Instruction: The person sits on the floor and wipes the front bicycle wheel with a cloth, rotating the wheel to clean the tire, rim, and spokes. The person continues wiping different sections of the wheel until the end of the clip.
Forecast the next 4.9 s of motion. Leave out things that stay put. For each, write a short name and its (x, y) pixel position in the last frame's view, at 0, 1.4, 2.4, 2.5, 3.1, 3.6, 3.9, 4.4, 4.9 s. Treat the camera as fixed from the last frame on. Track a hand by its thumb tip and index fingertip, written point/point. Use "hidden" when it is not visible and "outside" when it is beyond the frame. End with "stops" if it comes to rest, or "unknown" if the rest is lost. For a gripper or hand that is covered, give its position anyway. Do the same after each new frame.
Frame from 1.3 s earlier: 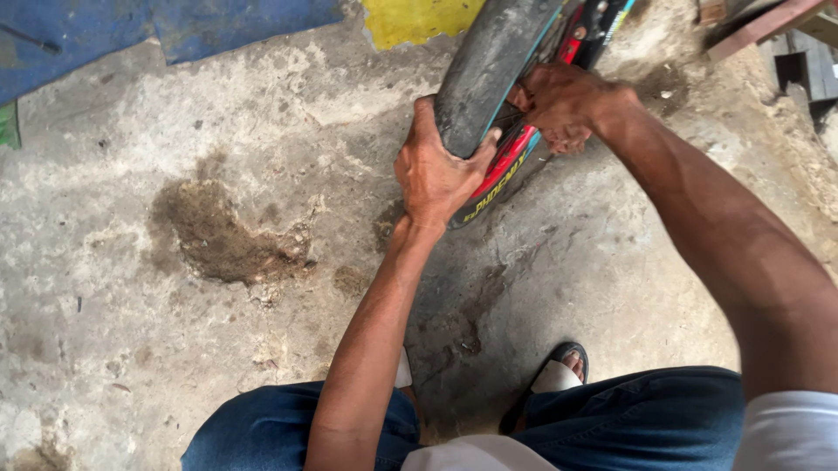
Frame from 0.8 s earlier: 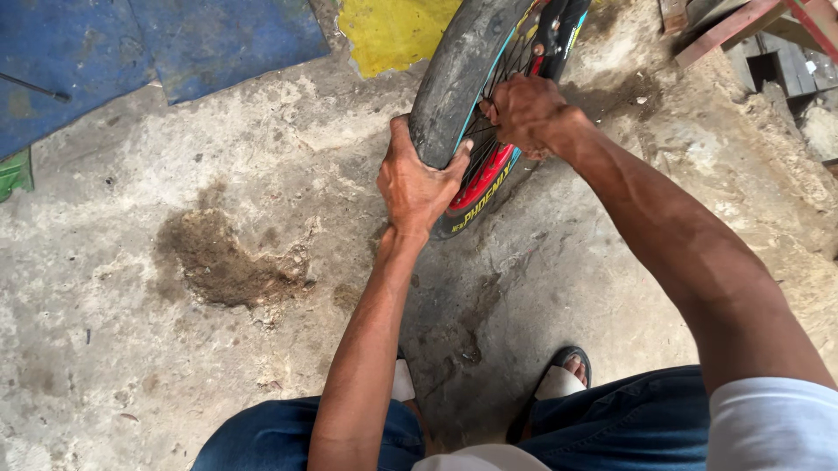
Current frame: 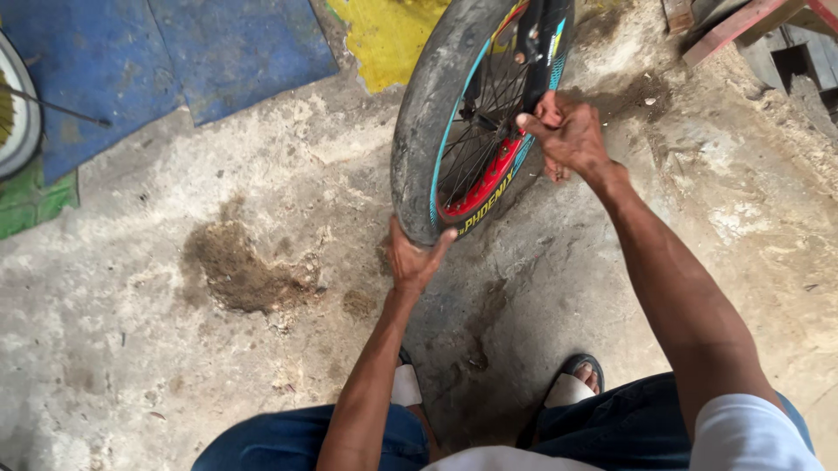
bicycle wheel with red rim and fat tire: (471, 118) (468, 113) (463, 103) (465, 102) (465, 111) (461, 113) (460, 111) (462, 115) (458, 118)
dirty pinkish cloth: (551, 131) (539, 145) (518, 154) (520, 155) (526, 155) (520, 159) (515, 164) (515, 151) (486, 190)
left hand: (455, 229)/(398, 203) (461, 120)/(407, 89) (465, 123)/(411, 84) (467, 123)/(415, 85) (468, 127)/(416, 87) (465, 127)/(409, 86) (465, 125)/(409, 83) (466, 126)/(410, 86) (463, 127)/(411, 89)
right hand: (527, 117)/(541, 126) (559, 105)/(531, 121) (529, 163)/(511, 159) (539, 157)/(518, 158) (507, 149)/(488, 134) (518, 159)/(497, 149) (506, 161)/(497, 143) (508, 138)/(508, 133) (490, 179)/(479, 178)

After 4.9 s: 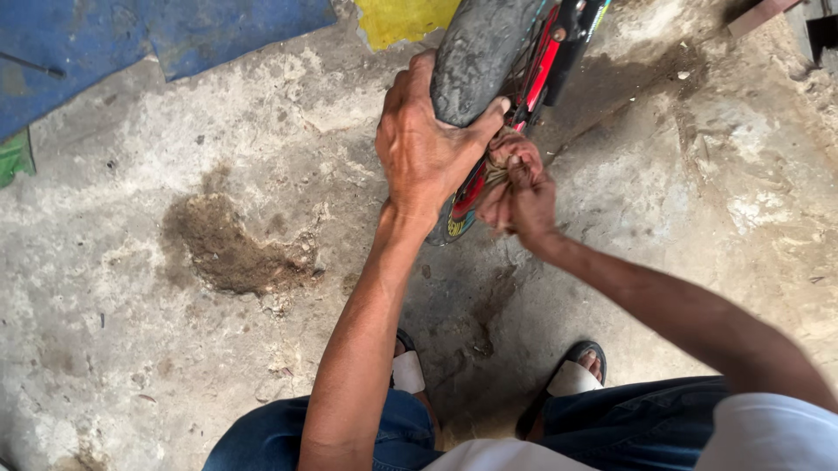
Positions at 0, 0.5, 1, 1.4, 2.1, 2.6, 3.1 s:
dirty pinkish cloth: (505, 173) (499, 157) (554, 171) (587, 163) (555, 172) (575, 180) (555, 132)
left hand: (499, 107)/(438, 56) (499, 104)/(437, 55) (506, 97)/(428, 37) (558, 150)/(549, 116) (553, 144)/(561, 142) (537, 146)/(539, 173) (555, 155)/(563, 137)
right hand: (511, 160)/(498, 159) (496, 160)/(494, 140) (562, 136)/(541, 146) (621, 120)/(582, 116) (564, 180)/(563, 171) (604, 165)/(582, 152) (578, 143)/(551, 133)

